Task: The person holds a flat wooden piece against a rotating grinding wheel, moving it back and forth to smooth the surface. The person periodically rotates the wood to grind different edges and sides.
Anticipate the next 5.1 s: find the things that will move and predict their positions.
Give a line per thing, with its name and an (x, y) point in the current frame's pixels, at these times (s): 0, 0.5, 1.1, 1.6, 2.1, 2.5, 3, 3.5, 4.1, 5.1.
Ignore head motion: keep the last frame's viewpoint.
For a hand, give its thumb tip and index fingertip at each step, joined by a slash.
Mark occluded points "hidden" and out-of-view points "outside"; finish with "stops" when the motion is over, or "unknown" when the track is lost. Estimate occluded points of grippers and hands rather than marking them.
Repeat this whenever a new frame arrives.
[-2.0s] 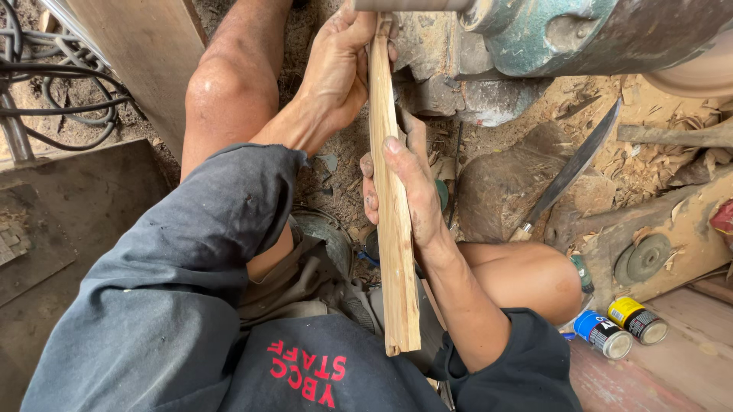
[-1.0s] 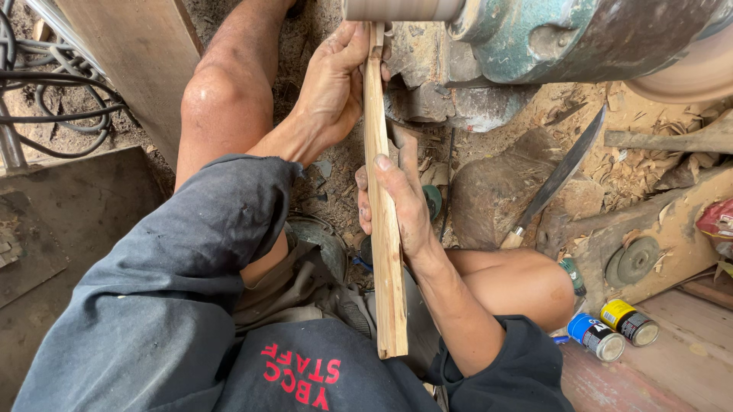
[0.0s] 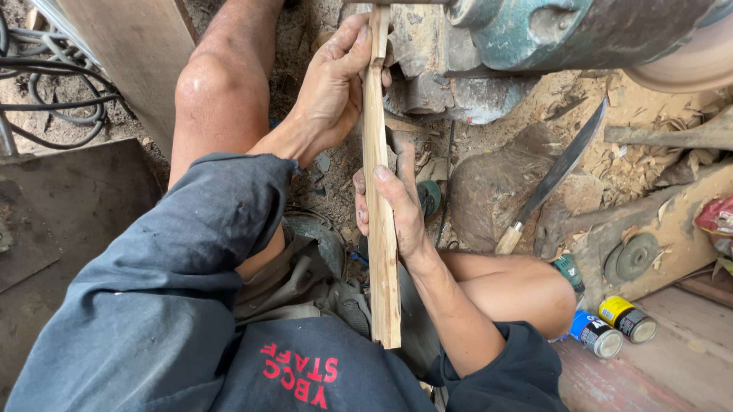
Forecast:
flat carved wooden sheath: (378, 181) (372, 174) (374, 173) (378, 175) (392, 180) (389, 184) (386, 196) (395, 208) (415, 191) (398, 206)
left hand: (365, 36)/(384, 20) (365, 39)/(385, 22) (367, 41)/(390, 29) (362, 0)/(387, 5) outside/(392, 2) (368, 5)/(388, 2) (368, 17)/(391, 12) (373, 51)/(401, 39) outside (367, 49)/(380, 20)
right hand: (379, 170)/(378, 136) (372, 175)/(381, 135) (372, 174)/(380, 132) (374, 132)/(394, 91) (383, 122)/(398, 84) (382, 131)/(401, 92) (379, 159)/(404, 114) (391, 192)/(407, 140) (423, 110)/(369, 124) (414, 165)/(355, 170)

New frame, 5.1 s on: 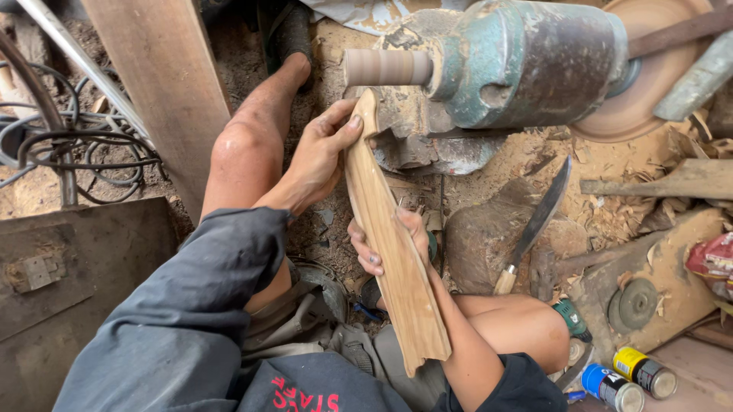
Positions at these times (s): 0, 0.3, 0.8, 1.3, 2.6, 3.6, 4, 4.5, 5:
flat carved wooden sheath: (392, 240) (346, 169) (483, 171) (429, 165) (366, 46) (366, 139) (366, 181) (367, 204) (368, 126)
left hand: (362, 117)/(372, 98) (208, 46)/(207, 20) (314, 215)/(292, 186) (369, 311)/(378, 271) (349, 20)/(361, 31) (343, 89)/(370, 107) (343, 139)/(371, 141) (346, 172)/(372, 185) (355, 78)/(371, 97)
right hand: (405, 206)/(355, 211) (519, 222)/(438, 200) (524, 177)/(526, 168) (442, 199)/(398, 193) (381, 89)/(361, 100) (385, 205)/(359, 215) (383, 249)/(358, 260) (386, 284)/(358, 292) (387, 181)/(363, 193)

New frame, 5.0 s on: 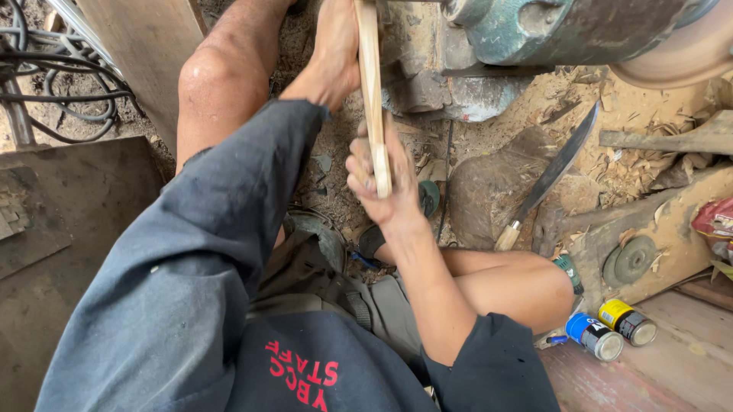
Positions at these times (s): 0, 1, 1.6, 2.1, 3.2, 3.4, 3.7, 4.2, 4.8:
flat carved wooden sheath: (369, 51) (368, 19) (371, 122) (374, 133) outside (380, 33) (382, 42) outside (380, 81)
left hand: outside/(371, 16) outside (353, 109)/(375, 125) (355, 117)/(393, 135) outside (361, 20)/outside (362, 29)/(371, 9) outside (358, 53)/(374, 35)
right hand: (390, 121)/(362, 135) (387, 53)/(360, 65) (389, 213)/(364, 224) (394, 217)/(372, 229) (385, 60)/(370, 44) (390, 104)/(372, 84) (392, 113)/(375, 95) (390, 72)/(375, 56) (388, 179)/(377, 155)

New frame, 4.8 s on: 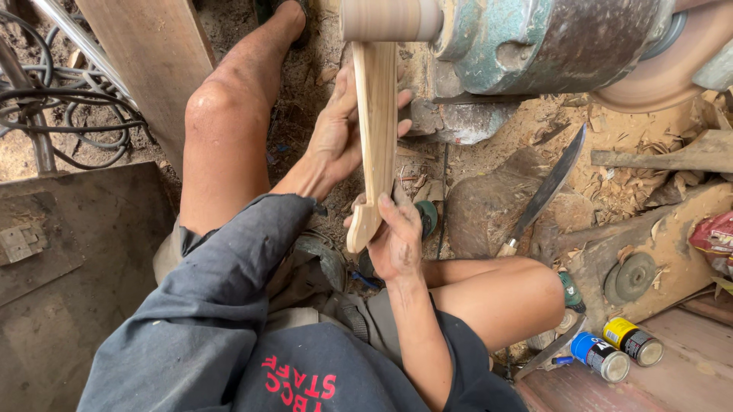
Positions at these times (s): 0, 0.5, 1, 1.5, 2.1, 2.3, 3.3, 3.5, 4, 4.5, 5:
flat carved wooden sheath: (376, 97) (380, 58) (372, 128) (372, 159) (375, 169) (373, 146) (365, 58) (364, 86) (357, 93) (355, 58) (347, 59)
left hand: (354, 72)/(370, 55) outside (346, 74)/(363, 55) (347, 120)/(359, 102) (356, 141)/(364, 117) (353, 107)/(359, 82) unknown
right hand: (384, 189)/(374, 167) (386, 127)/(375, 107) (384, 228)/(373, 206) (384, 268)/(374, 249) (388, 283)/(378, 262) (387, 255)/(373, 238) (382, 103)/(360, 90) (378, 170)/(358, 156) (358, 201)/(355, 166) (367, 95)/(364, 103) (359, 136)/(356, 144)

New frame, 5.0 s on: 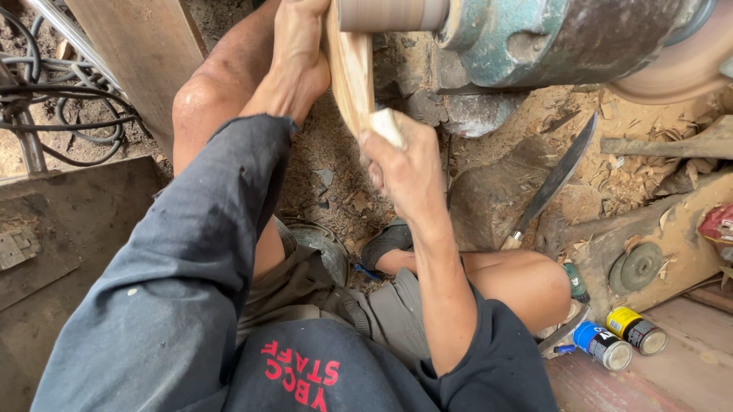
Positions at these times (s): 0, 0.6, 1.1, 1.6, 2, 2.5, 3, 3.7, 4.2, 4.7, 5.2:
flat carved wooden sheath: (350, 46) (352, 136) (353, 170) (353, 177) (351, 157) (356, 61) (353, 56) (352, 149) (328, 168) (359, 153) (363, 141)
left hand: outside (336, 120)/(340, 99) (338, 169)/(340, 143) (340, 188)/(340, 158) (338, 153)/(339, 127) (330, 1)/outside outside (337, 144)/(334, 121) (256, 65)/(305, 81) (350, 36)/(368, 78) (353, 32)/(372, 59)
right hand: (365, 133)/(361, 141) (361, 272)/(357, 267) (361, 313)/(357, 300) (362, 322)/(358, 309) (361, 296)/(357, 288) (366, 139)/(369, 151) (368, 117)/(367, 128) (382, 290)/(376, 284) (364, 283)/(375, 254) (342, 164)/(359, 123) (347, 154)/(362, 114)

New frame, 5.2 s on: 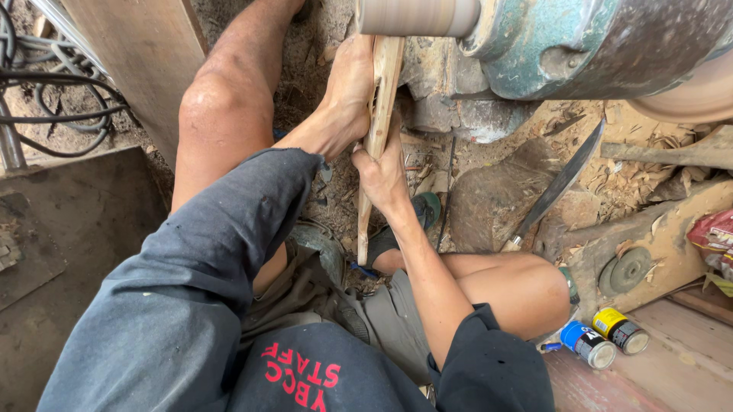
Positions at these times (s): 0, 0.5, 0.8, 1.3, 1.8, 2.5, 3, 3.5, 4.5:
flat carved wooden sheath: (376, 137) (364, 125) (355, 119) (365, 118) (359, 137) (382, 131) (384, 131) (358, 121) (361, 88)
left hand: (373, 22)/(390, 52) (329, 34)/(355, 37) (323, 52)/(332, 63) (341, 58)/(343, 56) (321, 86)/(327, 79) (335, 61)/(345, 64) (335, 67)/(344, 67) (329, 99)/(336, 65) (343, 80)/(338, 28)
right hand: (359, 150)/(376, 109) (349, 153)/(351, 127) (358, 144)/(356, 108) (375, 131)/(362, 97) (362, 153)/(359, 111) (384, 137)/(379, 106) (387, 135)/(380, 112) (356, 150)/(377, 139) (375, 131)/(383, 72)

